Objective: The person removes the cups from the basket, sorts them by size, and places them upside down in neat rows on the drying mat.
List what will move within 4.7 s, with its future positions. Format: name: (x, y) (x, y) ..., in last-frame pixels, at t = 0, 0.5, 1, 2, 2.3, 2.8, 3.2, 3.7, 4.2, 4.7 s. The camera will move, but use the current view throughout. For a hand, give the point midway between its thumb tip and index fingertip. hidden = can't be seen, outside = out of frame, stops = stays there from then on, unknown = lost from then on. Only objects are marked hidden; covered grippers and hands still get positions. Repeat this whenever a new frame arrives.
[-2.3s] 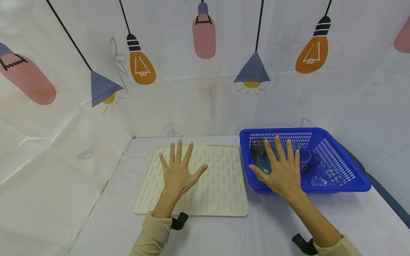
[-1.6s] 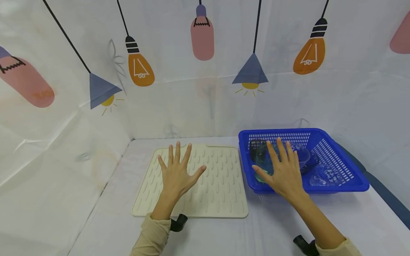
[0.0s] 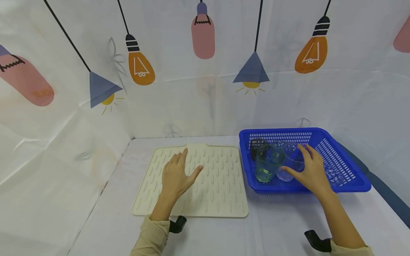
tall clear glass: (291, 164) (291, 164) (291, 163) (300, 156) (289, 159) (268, 160) (253, 159) (240, 161) (235, 161) (233, 161)
left hand: (194, 159) (194, 159) (198, 161) (209, 161) (212, 161) (216, 160) (223, 158) (229, 153) (232, 153) (233, 154)
right hand: (295, 157) (301, 156) (300, 155) (309, 145) (295, 149) (271, 150) (254, 150) (241, 152) (235, 154) (232, 157)

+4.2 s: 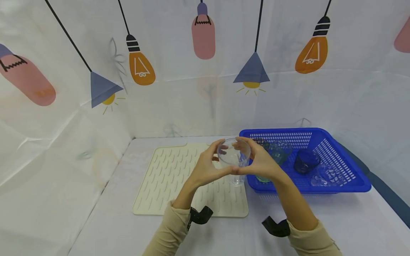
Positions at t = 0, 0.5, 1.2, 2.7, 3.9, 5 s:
tall clear glass: (235, 161) (233, 160) (229, 159) (229, 157) (219, 151) (196, 144)
left hand: (231, 153) (233, 154) (222, 154) (210, 155) (164, 199) (145, 211)
right hand: (235, 154) (231, 157) (240, 158) (245, 154) (234, 145) (199, 135)

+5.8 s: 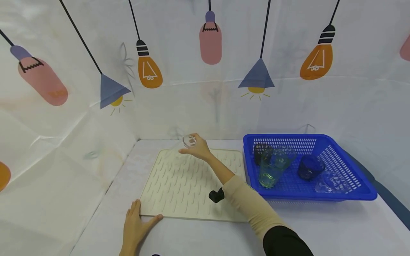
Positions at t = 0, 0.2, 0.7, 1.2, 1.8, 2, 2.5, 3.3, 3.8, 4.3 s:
tall clear glass: (184, 150) (182, 150) (175, 153) stops
right hand: (184, 143) (180, 144) (171, 143) (166, 142) (174, 144) (180, 145) (199, 148) (243, 150) (273, 151) (284, 158)

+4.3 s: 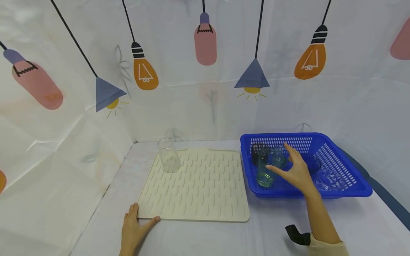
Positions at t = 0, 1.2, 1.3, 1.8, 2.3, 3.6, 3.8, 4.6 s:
tall green glass: (269, 168) (268, 168) (270, 166) (272, 160) (271, 158) (240, 169) (235, 172) (224, 178)
left hand: (145, 214) (141, 212) (141, 212) (142, 208) (156, 197) (203, 176) (207, 174) (218, 170)
right hand: (281, 156) (275, 159) (277, 158) (280, 152) (278, 151) (243, 163) (237, 166) (226, 173)

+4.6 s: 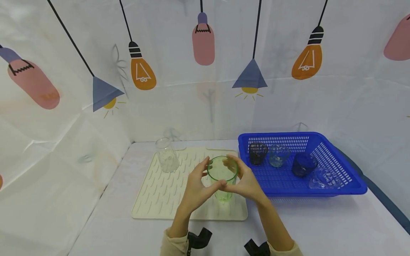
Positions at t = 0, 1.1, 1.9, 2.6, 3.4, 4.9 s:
tall green glass: (223, 178) (218, 176) (213, 171) (216, 172) (223, 172) (218, 154)
left hand: (217, 170) (219, 170) (200, 167) (194, 167) (204, 174) (146, 215)
right hand: (224, 172) (221, 174) (228, 179) (229, 178) (241, 168) (231, 146)

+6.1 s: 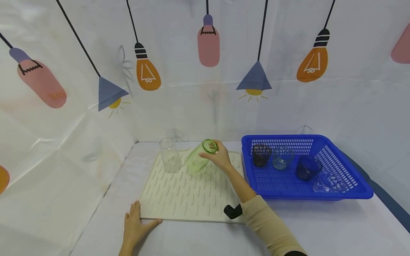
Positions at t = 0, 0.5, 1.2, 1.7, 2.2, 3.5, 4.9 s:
tall green glass: (201, 156) (195, 156) (191, 157) stops
right hand: (206, 148) (196, 147) (187, 148) (185, 148) (190, 148) (264, 151) (318, 163)

